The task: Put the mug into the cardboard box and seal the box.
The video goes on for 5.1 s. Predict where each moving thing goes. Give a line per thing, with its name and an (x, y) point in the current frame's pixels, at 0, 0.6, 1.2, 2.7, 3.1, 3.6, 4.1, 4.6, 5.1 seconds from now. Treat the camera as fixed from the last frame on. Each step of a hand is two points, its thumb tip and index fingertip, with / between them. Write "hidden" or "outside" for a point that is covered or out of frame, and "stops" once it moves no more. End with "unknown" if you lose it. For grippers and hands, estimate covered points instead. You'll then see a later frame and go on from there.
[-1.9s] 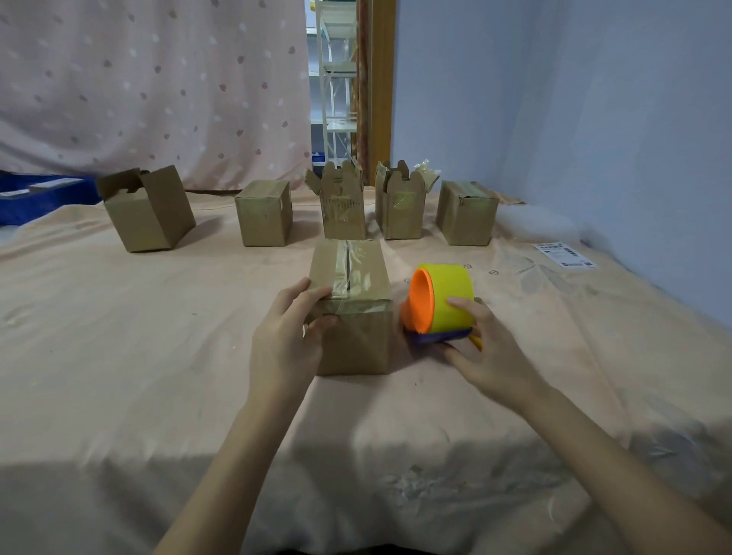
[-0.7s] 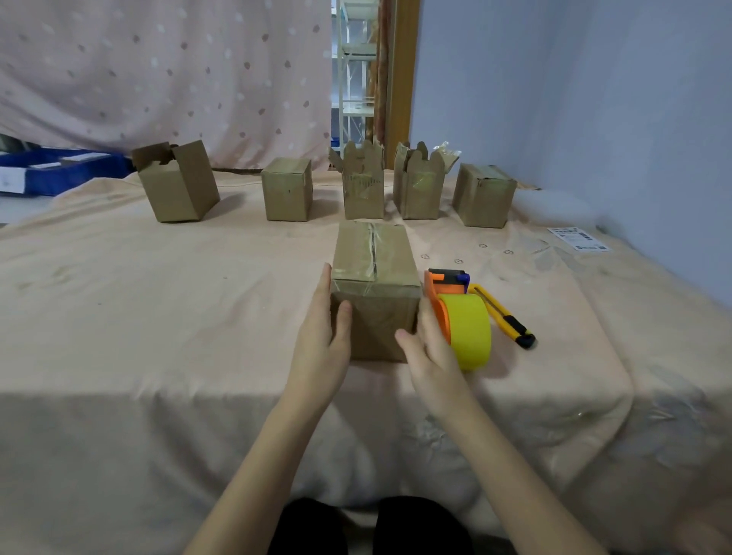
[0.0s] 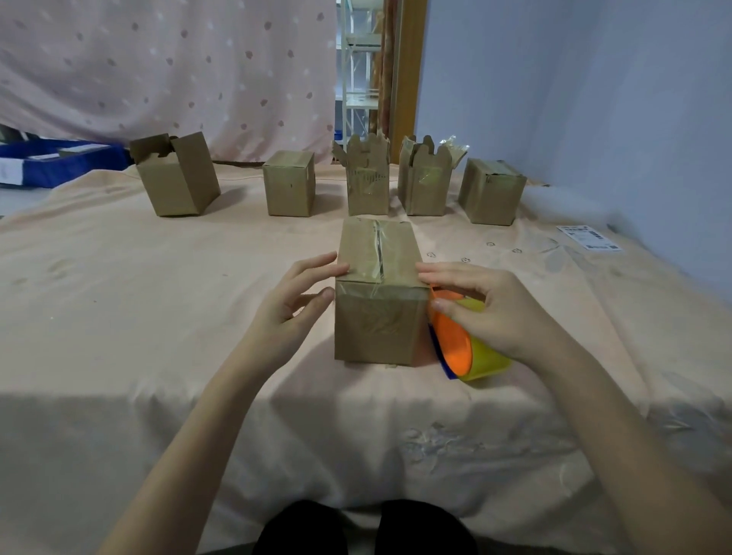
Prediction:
taped brown cardboard box: (380, 291) (377, 290) (378, 289) (377, 291) (377, 289) (343, 294) (332, 281) (358, 270) (374, 290)
left hand: (329, 291)/(353, 265) (345, 292)/(353, 273) (350, 291)/(360, 273) (373, 295)/(357, 281) (383, 303)/(367, 271) (304, 296)/(309, 264) (333, 286)/(294, 279) (321, 200)/(319, 212) (324, 211)/(326, 229)
right hand: (432, 302)/(412, 275) (417, 300)/(418, 286) (415, 290)/(422, 288) (382, 312)/(409, 287) (396, 296)/(400, 282) (389, 218)/(378, 212) (372, 211)/(359, 233) (370, 331)/(389, 272) (390, 355)/(408, 305)

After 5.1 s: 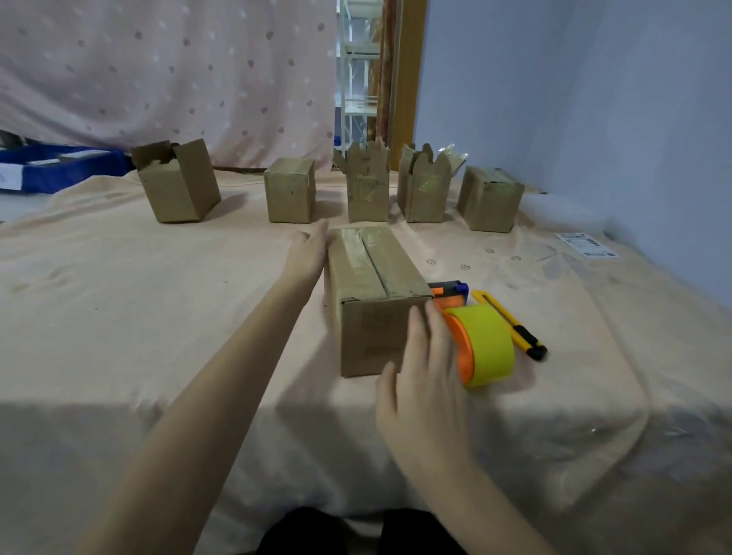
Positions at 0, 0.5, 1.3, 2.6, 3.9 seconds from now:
orange and blue tape dispenser with yellow roll: (476, 338) (449, 323) (469, 339) (534, 303) (468, 301)
left hand: (327, 219)/(329, 237) (355, 275)/(345, 243) (452, 401)/(454, 379) (436, 218)/(470, 210) (366, 282)/(378, 311)
right hand: (394, 363)/(411, 313) (429, 336)/(439, 291) (481, 387)/(481, 345) (474, 318)/(535, 266) (462, 291)/(547, 283)

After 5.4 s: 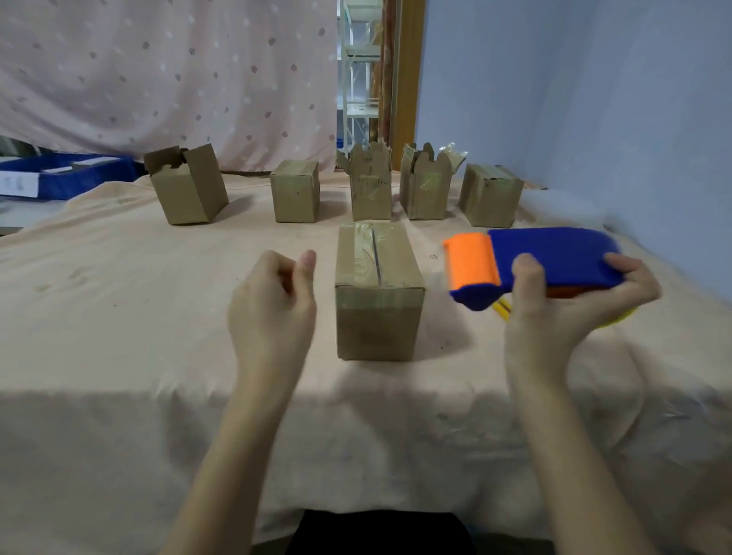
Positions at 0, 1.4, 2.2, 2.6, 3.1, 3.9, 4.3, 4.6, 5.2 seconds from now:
orange and blue tape dispenser with yellow roll: (535, 268) (540, 256) (498, 256) (499, 251) (472, 246) (486, 308) (470, 303) stops
left hand: (311, 247)/(304, 279) (315, 247)/(314, 281) (327, 277)/(330, 311) (325, 274)/(323, 310) (325, 275)/(335, 308) (331, 301)/(336, 323) (362, 298)/(330, 260) (373, 312)/(333, 270) (327, 311)/(339, 279)
right hand: (519, 259)/(595, 254) (497, 258)/(579, 230) (441, 262)/(493, 213) (479, 233)/(518, 194) (449, 261)/(513, 183) (486, 346)/(475, 316) (448, 287)/(437, 253) (411, 310)/(417, 268) (441, 305)/(416, 285)

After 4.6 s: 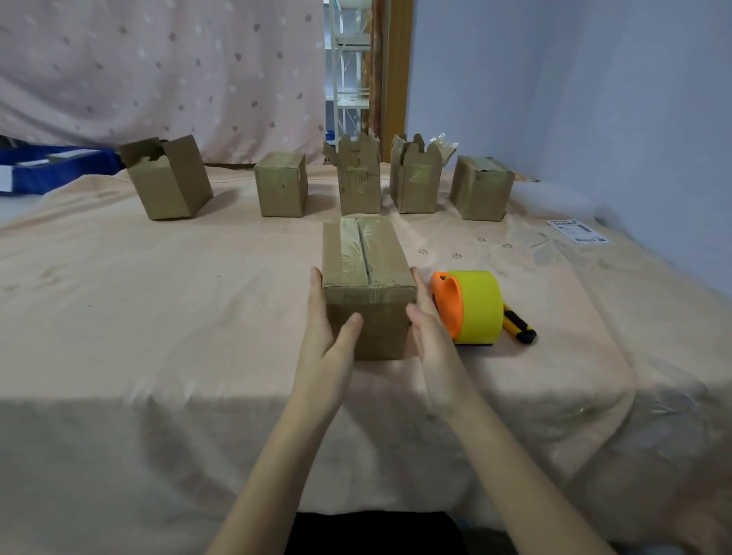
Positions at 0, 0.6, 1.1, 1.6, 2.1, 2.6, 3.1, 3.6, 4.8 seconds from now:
taped brown cardboard box: (366, 287) (365, 292) (366, 291) (366, 292) (365, 292) (364, 292) (364, 292) (365, 293) (316, 271)
left hand: (358, 311)/(316, 268) (309, 311)/(322, 277) (330, 305)/(335, 284) (340, 298)/(339, 279) (325, 272)/(348, 288) (349, 301)/(352, 281) (342, 299)/(355, 276) (350, 301)/(358, 284) (356, 213)/(299, 235)
right hand: (397, 309)/(404, 265) (429, 303)/(402, 283) (414, 301)/(409, 291) (398, 305)/(406, 291) (402, 275)/(393, 294) (391, 304)/(379, 286) (390, 302)/(371, 275) (402, 297)/(372, 282) (359, 228)/(350, 233)

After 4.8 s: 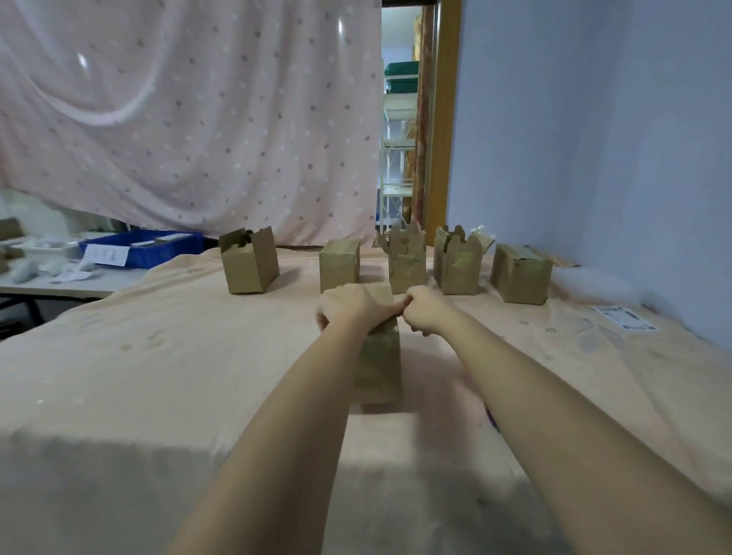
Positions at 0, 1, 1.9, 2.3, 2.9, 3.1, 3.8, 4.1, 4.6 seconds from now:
taped brown cardboard box: (373, 346) (294, 269) (288, 270) (294, 266) stops
left hand: (409, 298)/(360, 315) (312, 246)/(285, 246) (288, 303)/(282, 282) (293, 288)/(290, 264) (258, 278)/(227, 270) (261, 269)/(215, 259) (265, 281)/(243, 275) (317, 284)/(310, 274) (410, 287)/(403, 278)
right hand: (411, 310)/(402, 314) (305, 255)/(307, 252) (290, 294)/(300, 273) (292, 292)/(304, 274) (287, 287)/(287, 283) (277, 287)/(277, 285) (306, 285)/(306, 283) (349, 292)/(355, 289) (445, 280)/(454, 278)

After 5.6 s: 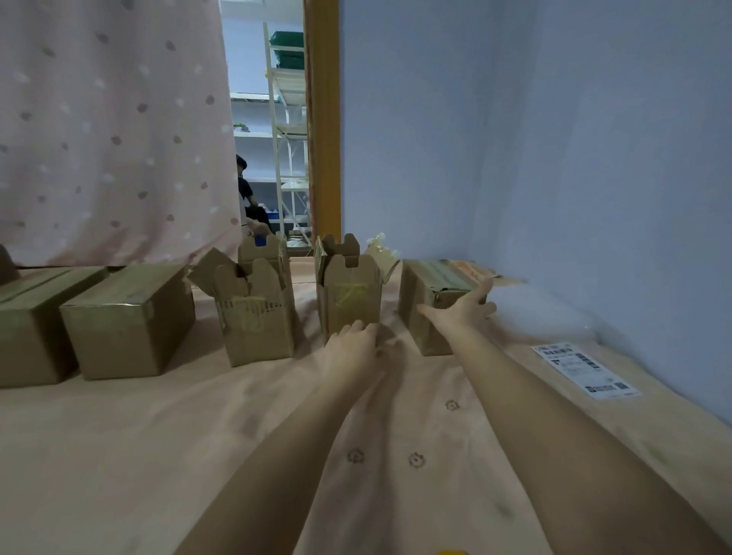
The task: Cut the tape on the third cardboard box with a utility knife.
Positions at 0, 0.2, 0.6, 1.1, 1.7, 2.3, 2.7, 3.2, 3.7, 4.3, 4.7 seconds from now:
worn taped cardboard box with printed corners: (443, 304) (448, 309) (477, 316) (478, 340) outside outside outside outside outside outside outside
left hand: (379, 343)/(382, 325) (383, 344)/(383, 321) (437, 336)/(392, 294) (432, 364)/(403, 307) outside outside unknown
right hand: (417, 306)/(490, 281) (432, 309)/(494, 291) (486, 322)/(536, 271) (565, 371)/(591, 261) outside/(313, 423) outside outside outside outside outside unknown

